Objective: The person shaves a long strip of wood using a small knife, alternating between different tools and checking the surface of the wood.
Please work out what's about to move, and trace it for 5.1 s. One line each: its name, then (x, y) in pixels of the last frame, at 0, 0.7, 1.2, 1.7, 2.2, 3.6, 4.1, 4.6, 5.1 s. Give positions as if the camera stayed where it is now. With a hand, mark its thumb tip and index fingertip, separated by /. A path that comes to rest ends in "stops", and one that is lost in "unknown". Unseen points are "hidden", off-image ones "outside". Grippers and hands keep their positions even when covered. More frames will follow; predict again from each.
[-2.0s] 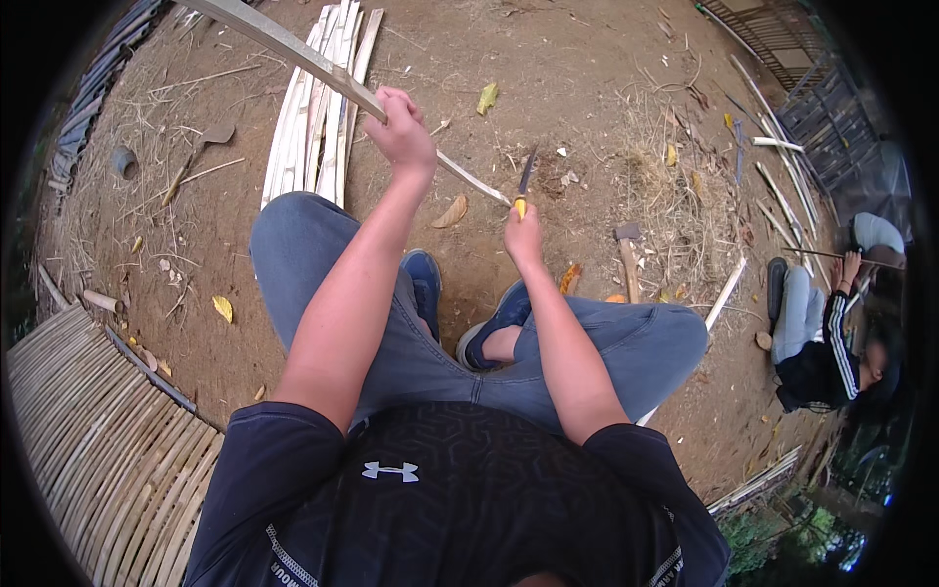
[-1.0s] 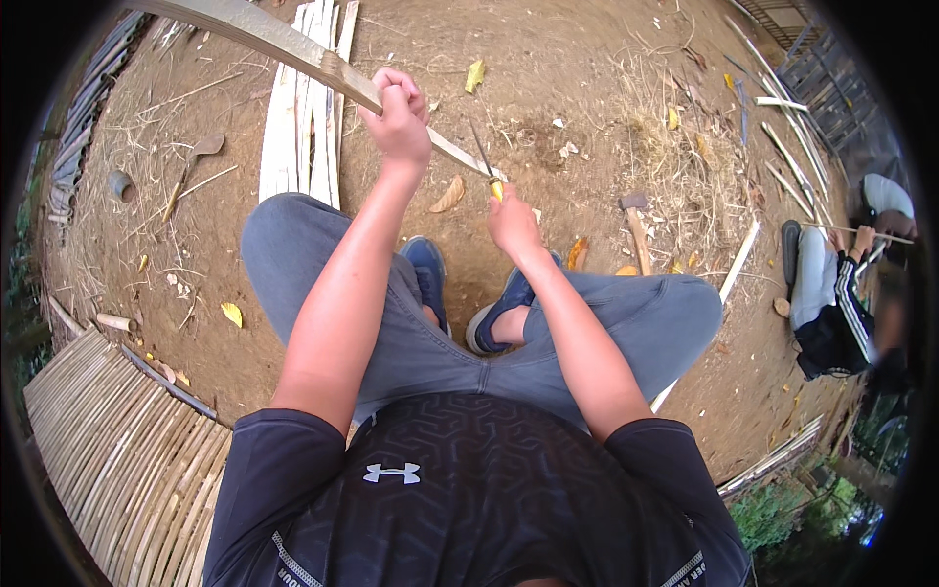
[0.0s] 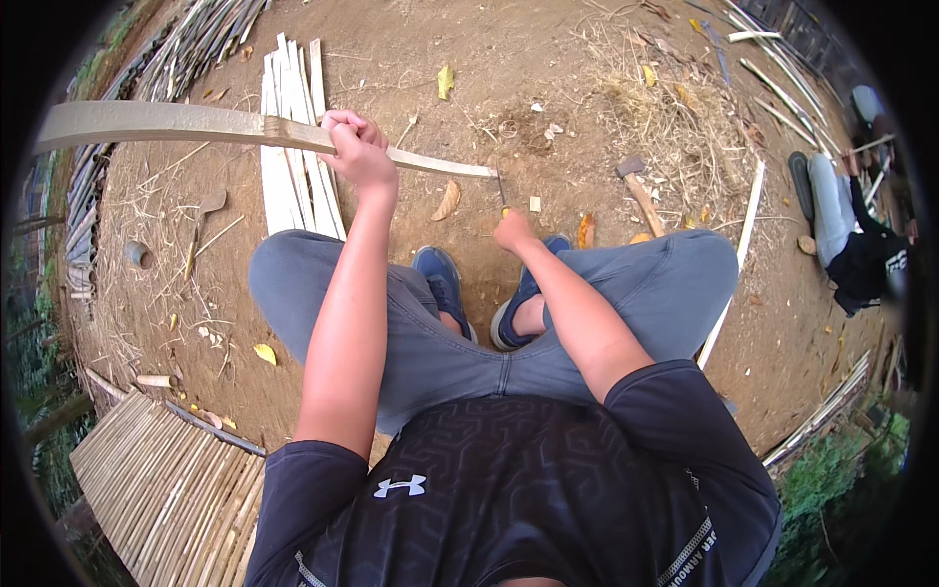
long bamboo strip: (311, 138) (299, 116) (273, 144) (271, 146) (250, 154) (249, 167) (266, 152) stops
yellow-handled knife: (503, 203) (501, 163) (427, 173) (425, 179) (413, 183) (435, 185) (475, 192) (476, 194) (461, 173)
left hand: (348, 121)/(356, 123) (317, 108)/(352, 111) (279, 131)/(327, 143) (274, 132)/(326, 141) (251, 140)/(298, 150) (258, 152)/(308, 160) (268, 140)/(319, 151) stops
right hand: (495, 218)/(504, 209) (510, 183)/(518, 183) (439, 203)/(447, 197) (454, 216)/(450, 200) (442, 210)/(439, 201) (471, 211)/(471, 204) (483, 221)/(486, 218) (484, 217)/(488, 212) (474, 193)/(477, 181)

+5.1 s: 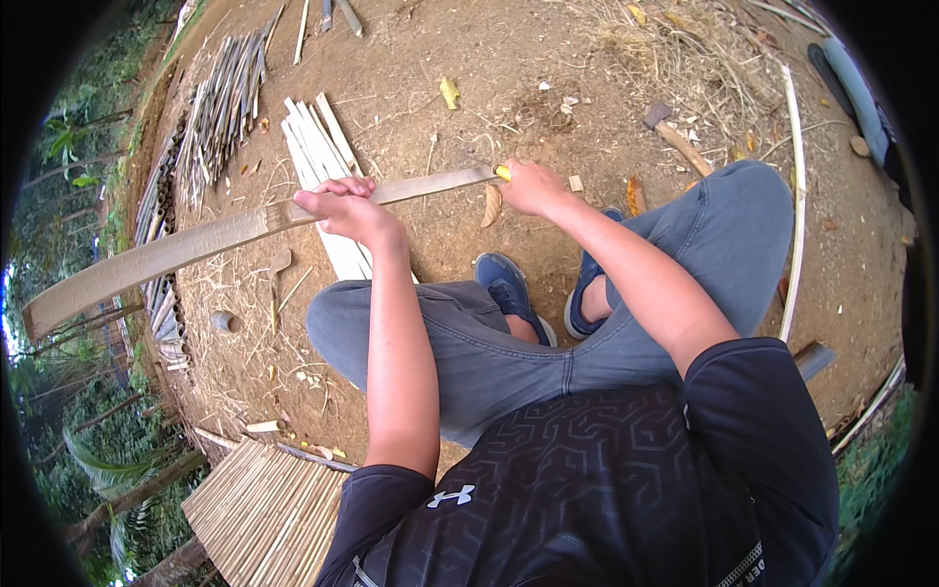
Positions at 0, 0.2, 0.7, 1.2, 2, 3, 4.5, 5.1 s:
yellow-handled knife: (494, 169) (507, 174) (511, 174) (512, 174) (512, 175) (523, 179) (494, 178) (538, 172)
right hand: (513, 185)/(514, 172) (524, 191)/(526, 181) (530, 193)/(532, 180) (533, 194)/(532, 180) (534, 196)/(533, 180) (521, 187)/(532, 185) (522, 189)/(531, 185) (540, 183)/(553, 183)

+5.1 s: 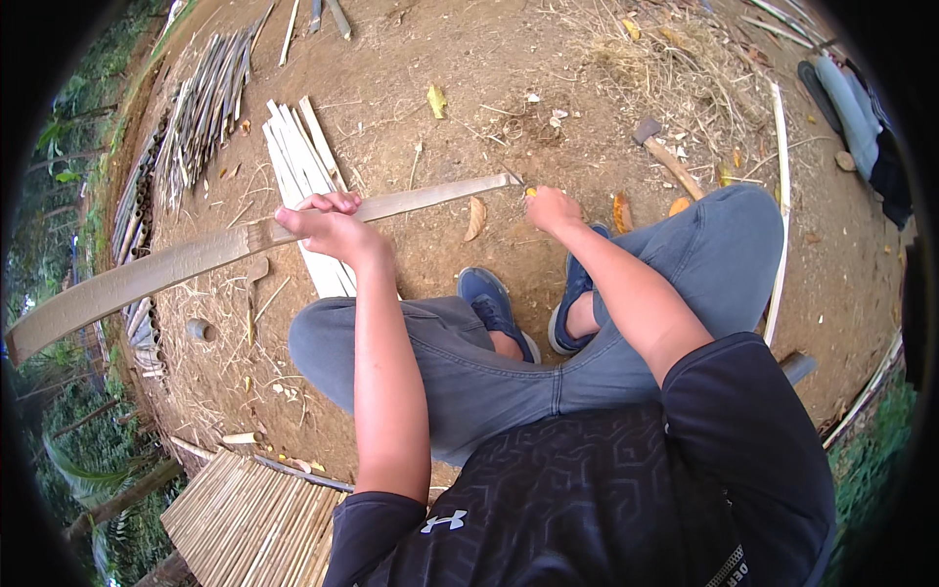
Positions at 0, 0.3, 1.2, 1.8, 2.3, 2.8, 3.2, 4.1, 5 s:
long bamboo strip: (274, 232) (280, 212) (301, 223) (292, 237) (289, 236) (292, 231) (284, 238) (287, 232) (285, 230)
yellow-handled knife: (524, 186) (480, 177) (474, 194) (451, 203) (457, 199) (483, 192) (464, 198) stops
left hand: (270, 219)/(324, 211) (278, 207)/(326, 189) (306, 182)/(341, 186) (305, 201)/(333, 198) (302, 199)/(329, 197) (303, 200)/(327, 197) (295, 203)/(318, 201) (302, 194)/(328, 193) (296, 199)/(321, 194)
right hand: (526, 197)/(539, 198) (490, 193)/(504, 189) (480, 215)/(489, 215) (471, 224)/(479, 225) (477, 218)/(486, 225) (482, 217)/(488, 215) (481, 217)/(488, 222) (506, 213)/(510, 215) (501, 215)/(502, 213)

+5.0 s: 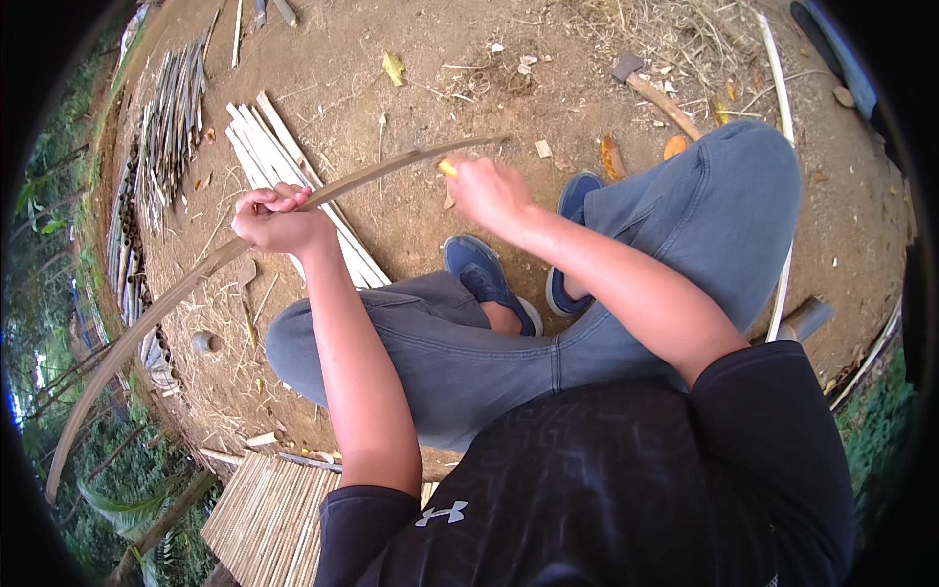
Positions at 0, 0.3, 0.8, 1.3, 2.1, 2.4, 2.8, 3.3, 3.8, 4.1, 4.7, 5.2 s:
yellow-handled knife: (437, 163) (477, 151) (483, 152) (448, 144) (481, 153) (479, 155) (485, 156) (457, 157) (456, 153) (478, 151) (475, 154) (468, 153)
left hand: (242, 211)/(266, 200) (243, 212)/(266, 202) (241, 210)/(262, 203) (245, 202)/(273, 190) (251, 201)/(280, 187) (250, 202)/(280, 188) (246, 207)/(276, 193) (241, 206)/(271, 193) stops
right hand: (474, 179)/(475, 177) (476, 177)/(479, 175) (486, 169)/(491, 173) (466, 171)/(478, 161) (503, 172)/(496, 163) (505, 178)/(490, 161) (500, 170)/(494, 164) (495, 167)/(490, 167) (484, 171)/(482, 167) (495, 171)/(493, 164) stops

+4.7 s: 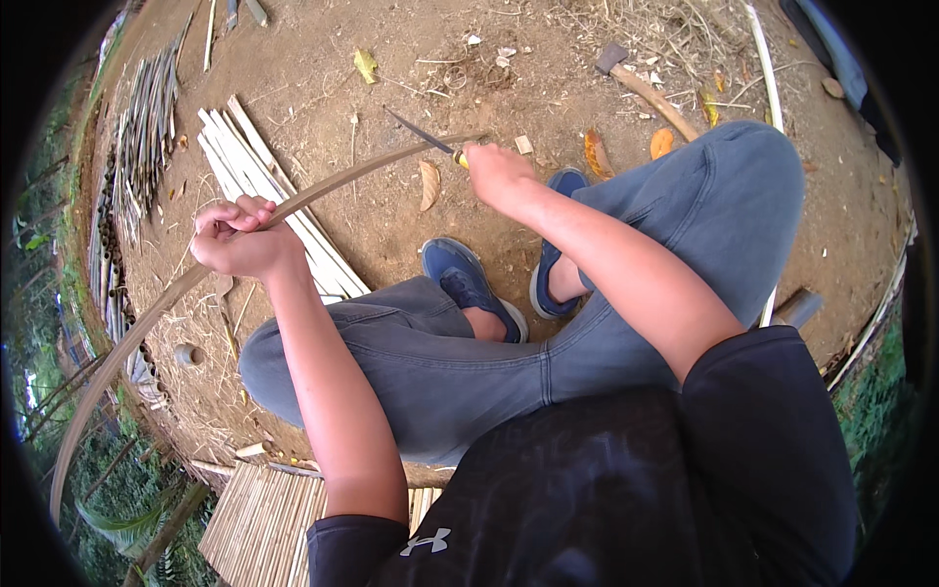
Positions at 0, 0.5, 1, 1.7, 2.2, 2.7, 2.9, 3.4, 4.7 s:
long bamboo strip: (198, 271) (194, 273) (193, 266) (200, 262) (203, 271) (205, 247) (203, 250) (212, 233) (259, 196)
yellow-handled knife: (452, 151) (445, 151) (429, 155) (479, 145) (501, 153) (480, 135) (487, 146) (494, 148) (465, 80)
left hand: (206, 225)/(230, 215) (200, 229)/(229, 215) (201, 227)/(227, 212) (206, 221)/(237, 206) (215, 222)/(246, 207) (212, 195)/(235, 189) (208, 200)/(233, 198) (219, 182)/(243, 185) (209, 196)/(253, 205)
right hand: (483, 169)/(475, 165) (477, 170)/(470, 161) (477, 168)/(472, 162) (497, 165)/(493, 161) (504, 167)/(502, 162) (500, 164)/(501, 150) (503, 169)/(508, 154) (503, 172)/(506, 158) (471, 137)/(488, 96)

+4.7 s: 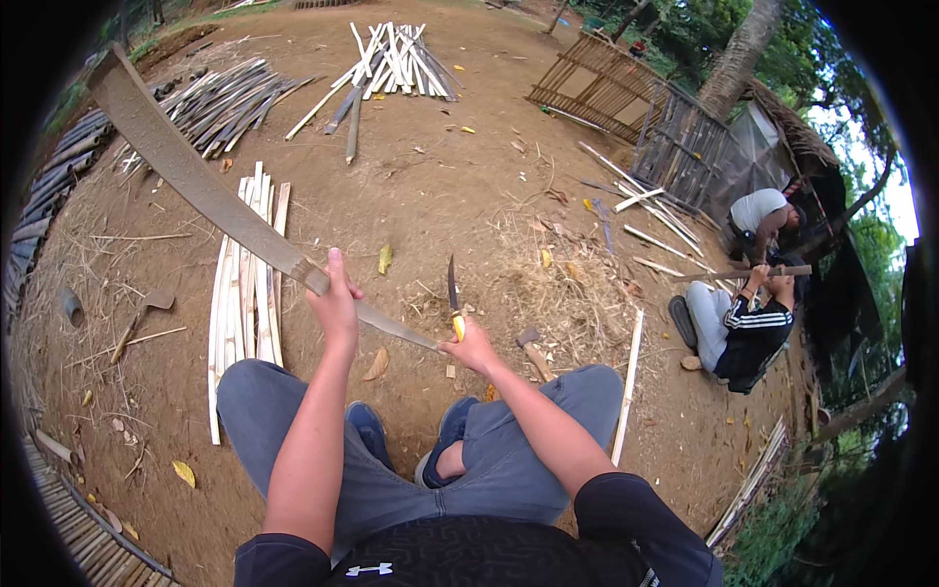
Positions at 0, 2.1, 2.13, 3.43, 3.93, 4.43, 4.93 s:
long bamboo strip: (317, 279) (308, 254) (307, 259) (291, 268) (284, 268) (276, 270) (299, 272)
yellow-handled knife: (455, 311) (475, 300) (473, 301) (459, 309) (459, 304) (407, 341) (406, 343)
left hand: (333, 251)/(343, 284) (253, 245)/(293, 233) (247, 248)/(288, 233) (234, 255)/(283, 246) (253, 241)/(274, 251) (294, 243)/(291, 256) (318, 243)/(315, 256)
right hand: (439, 346)/(459, 328) (467, 334)/(468, 320) (467, 335)/(467, 321) (456, 344)/(454, 330) (444, 332)/(454, 328) (404, 361)/(412, 354) (403, 360)/(413, 360)

